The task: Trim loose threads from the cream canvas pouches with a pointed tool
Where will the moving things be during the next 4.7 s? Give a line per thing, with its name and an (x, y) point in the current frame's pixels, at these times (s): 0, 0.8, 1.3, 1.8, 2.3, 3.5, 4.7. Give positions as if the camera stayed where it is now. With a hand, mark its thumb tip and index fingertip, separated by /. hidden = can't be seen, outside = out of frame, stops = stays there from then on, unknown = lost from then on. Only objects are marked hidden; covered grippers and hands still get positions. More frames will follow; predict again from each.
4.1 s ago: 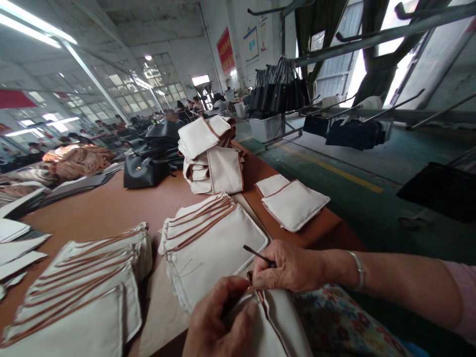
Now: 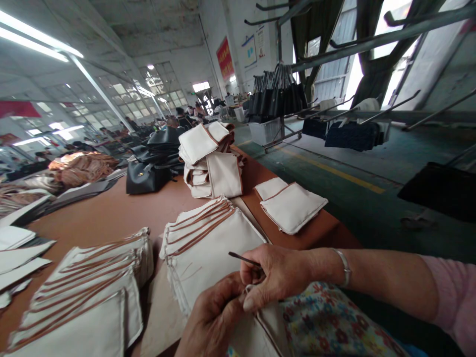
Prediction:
thin dark pointed tool: (245, 259) hidden hidden (259, 259) (260, 254) (264, 263) (265, 262)
cream canvas pouch with brown trim: (260, 332) (257, 331) (262, 331) (269, 329) (270, 327) (280, 331) (277, 335)
left hand: (253, 296)/(262, 297) (247, 284)/(256, 307) (261, 292)/(259, 316) (259, 295)/(253, 318) (257, 302)/(244, 291) (242, 310)/(248, 313) (261, 295)/(256, 313)
right hand: (254, 319)/(248, 285) (265, 299)/(261, 307) (268, 302)/(261, 294) (256, 300)/(261, 300) (255, 288)/(258, 299) (262, 296)/(265, 309) (271, 310)/(265, 306)

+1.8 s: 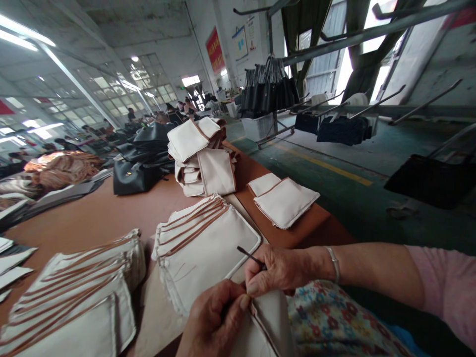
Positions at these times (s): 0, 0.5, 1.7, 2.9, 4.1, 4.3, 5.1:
thin dark pointed tool: (251, 257) (253, 252) (257, 260) (258, 259) (256, 269) (257, 261) (257, 256)
cream canvas pouch with brown trim: (262, 327) (263, 325) (273, 328) (270, 332) (276, 336) (279, 336) (273, 327)
left hand: (251, 294)/(246, 317) (250, 300)/(237, 290) (235, 309)/(241, 312) (254, 293)/(249, 312) (255, 295)/(251, 310) (255, 305)/(253, 312) (258, 299)/(254, 320)
right hand: (249, 299)/(254, 297) (247, 287)/(252, 297) (255, 294)/(259, 306) (264, 307)/(259, 303) (268, 305)/(260, 307) (262, 305)/(259, 303) (255, 276)/(258, 291)

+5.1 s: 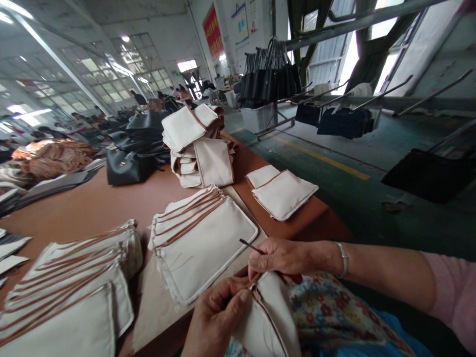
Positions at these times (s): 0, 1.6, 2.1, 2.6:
thin dark pointed tool: (254, 248) (262, 243) (230, 207) (213, 188)
cream canvas pouch with brown trim: (268, 317) (244, 283) (169, 125) (183, 141)
right hand: (251, 268)/(254, 282) (258, 286)/(263, 278) (181, 94)/(185, 99) (214, 202)/(213, 200)

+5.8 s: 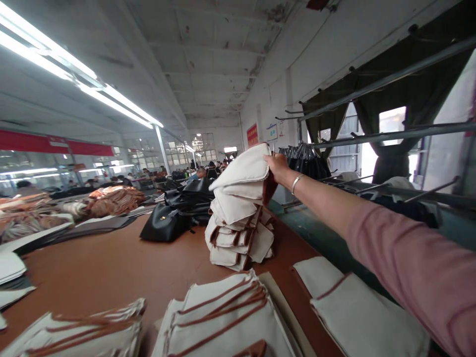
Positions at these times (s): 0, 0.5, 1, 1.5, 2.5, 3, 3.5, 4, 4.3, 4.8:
thin dark pointed tool: hidden (260, 235) (316, 338) (269, 356) hidden hidden hidden outside outside outside

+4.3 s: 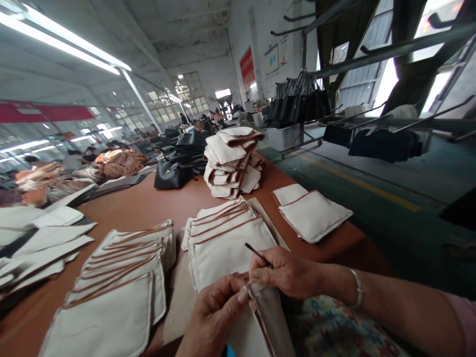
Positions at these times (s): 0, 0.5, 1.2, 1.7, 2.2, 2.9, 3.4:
thin dark pointed tool: (259, 255) (258, 255) hidden hidden (261, 227) (283, 243) (273, 240)
cream canvas pouch with brown trim: (260, 322) (269, 322) (292, 316) (296, 311) (320, 323) (296, 315) (286, 311)
left hand: (254, 290)/(251, 306) (260, 284)/(256, 301) (268, 277)/(267, 275) unknown
right hand: (251, 278)/(258, 284) (261, 287)/(260, 283) (295, 286)/(303, 294) (305, 284)/(301, 288) (274, 241)/(278, 250) (281, 282)/(274, 260) (272, 277)/(272, 265)

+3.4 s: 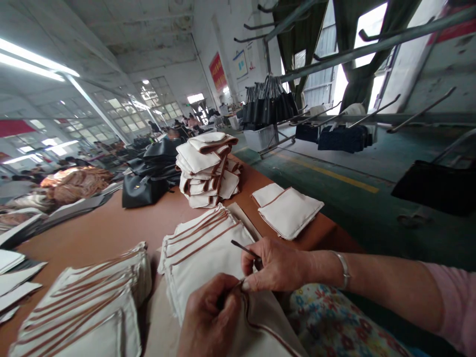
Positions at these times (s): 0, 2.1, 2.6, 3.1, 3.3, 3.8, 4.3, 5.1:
thin dark pointed tool: (246, 251) (247, 269) (243, 256) (258, 237) (254, 237) (242, 238) (230, 285) (241, 280)
cream canvas pouch with brown trim: (262, 327) (262, 313) (255, 329) outside outside (234, 344) (253, 356) (267, 351)
right hand: (246, 293)/(247, 279) (247, 308)/(249, 300) (242, 285)/(246, 289) (262, 261)/(262, 255) (240, 345)/(225, 305) (244, 273)/(246, 270) (234, 322)/(235, 320) (256, 314)/(253, 317)

